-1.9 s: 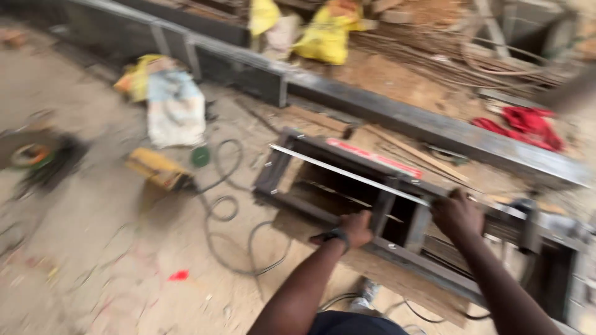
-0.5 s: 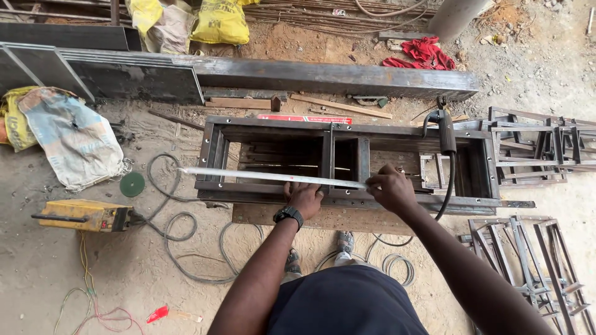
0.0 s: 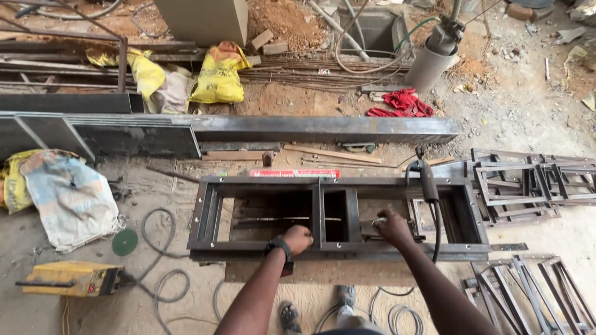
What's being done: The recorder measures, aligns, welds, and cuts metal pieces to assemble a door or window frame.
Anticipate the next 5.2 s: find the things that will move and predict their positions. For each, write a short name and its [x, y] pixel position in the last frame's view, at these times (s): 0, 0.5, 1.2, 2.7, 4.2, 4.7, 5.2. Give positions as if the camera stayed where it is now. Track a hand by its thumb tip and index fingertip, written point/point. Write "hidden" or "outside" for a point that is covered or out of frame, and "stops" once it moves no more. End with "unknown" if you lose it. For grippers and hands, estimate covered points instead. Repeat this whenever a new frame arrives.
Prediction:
green and white tape measure: [381, 222] [391, 207] stops
black welding electrode holder with rod: [427, 180] [427, 180] [427, 174] hidden outside outside outside
left hand: [312, 241]/[311, 236] [310, 240]/[309, 236] [309, 243]/[308, 239] [307, 228]/[310, 241] stops
right hand: [373, 222]/[378, 214] [317, 250]/[325, 243] [408, 179]/[439, 167] unknown

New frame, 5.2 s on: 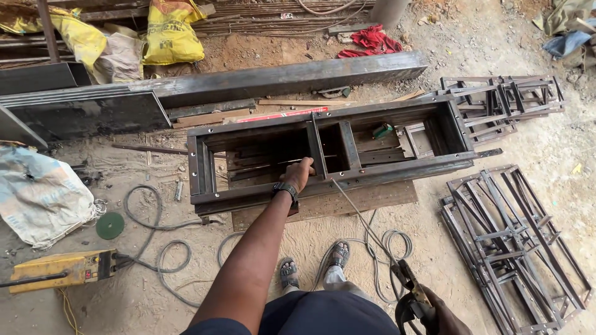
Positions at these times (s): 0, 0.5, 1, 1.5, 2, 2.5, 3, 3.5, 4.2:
black welding electrode holder with rod: [419, 288] [406, 292] [404, 291] [401, 291] [445, 278] [386, 317] [346, 320] [341, 317] [342, 314]

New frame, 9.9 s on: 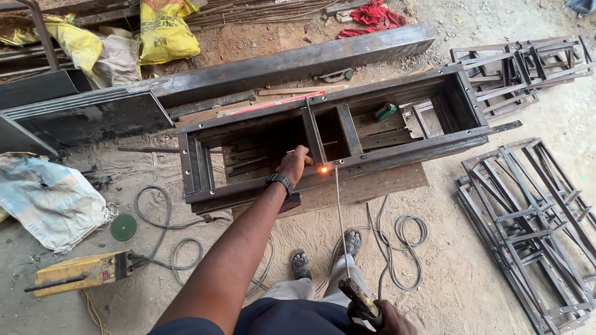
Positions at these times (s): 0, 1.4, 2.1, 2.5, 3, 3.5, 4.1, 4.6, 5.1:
green and white tape measure: [385, 112] [385, 112] [385, 112] [385, 112] [385, 112] [403, 118] [469, 94] [487, 130] [425, 91]
black welding electrode holder with rod: [361, 301] outside [485, 109] hidden hidden hidden [490, 119] stops
short steel angle bar: hidden hidden hidden hidden [245, 152] [261, 142] [343, 112] [418, 33] [382, 80]
left hand: [305, 148]/[312, 162] [309, 143]/[311, 157] [364, 140]/[361, 138] [272, 163]/[264, 161] [264, 161]/[265, 160] [246, 152]/[249, 146] [352, 117]/[347, 114] [408, 63]/[409, 39] [371, 53]/[374, 52]
right hand: [353, 322]/[374, 299] outside [485, 120]/[495, 109] [442, 120]/[441, 112] [393, 129]/[395, 109] [403, 132]/[408, 121] [481, 96]/[459, 99] [483, 122]/[466, 129] [408, 114]/[395, 99]

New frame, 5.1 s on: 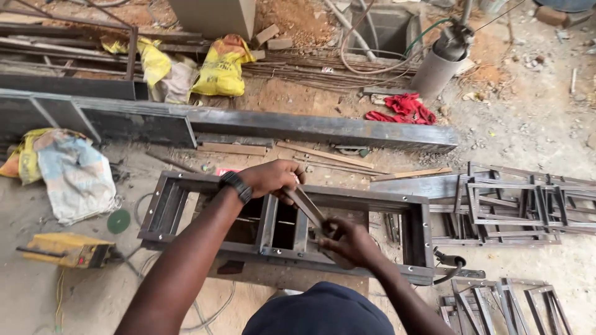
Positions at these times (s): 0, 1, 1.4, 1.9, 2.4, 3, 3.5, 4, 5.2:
green and white tape measure: [333, 233] [382, 307] [381, 308] [386, 318] [380, 312] [350, 239] [350, 223] stops
short steel angle bar: [306, 207] [307, 218] stops
left hand: [296, 185]/[302, 184] [309, 223]/[303, 226] [312, 219]/[304, 220] [310, 218]/[301, 220] [312, 217]/[302, 221] stops
right hand: [323, 243]/[324, 223] [384, 286]/[385, 295] [390, 301]/[390, 302] [385, 318]/[392, 309] [379, 314]/[383, 304] [345, 249]/[351, 239] [342, 236]/[348, 232] stops

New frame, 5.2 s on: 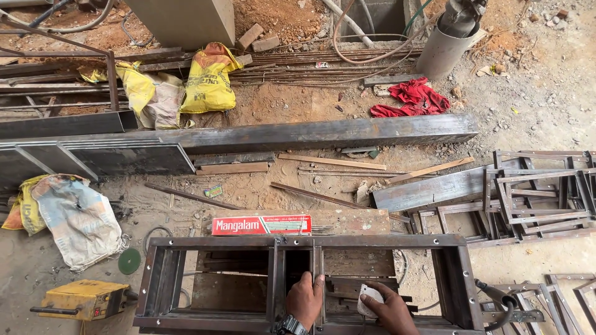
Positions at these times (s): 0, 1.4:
green and white tape measure: [371, 301] [378, 315]
short steel angle bar: [319, 283] [353, 330]
left hand: [322, 275]/[313, 288] [326, 317]/outside
right hand: [363, 294]/[368, 286] outside/[363, 322]

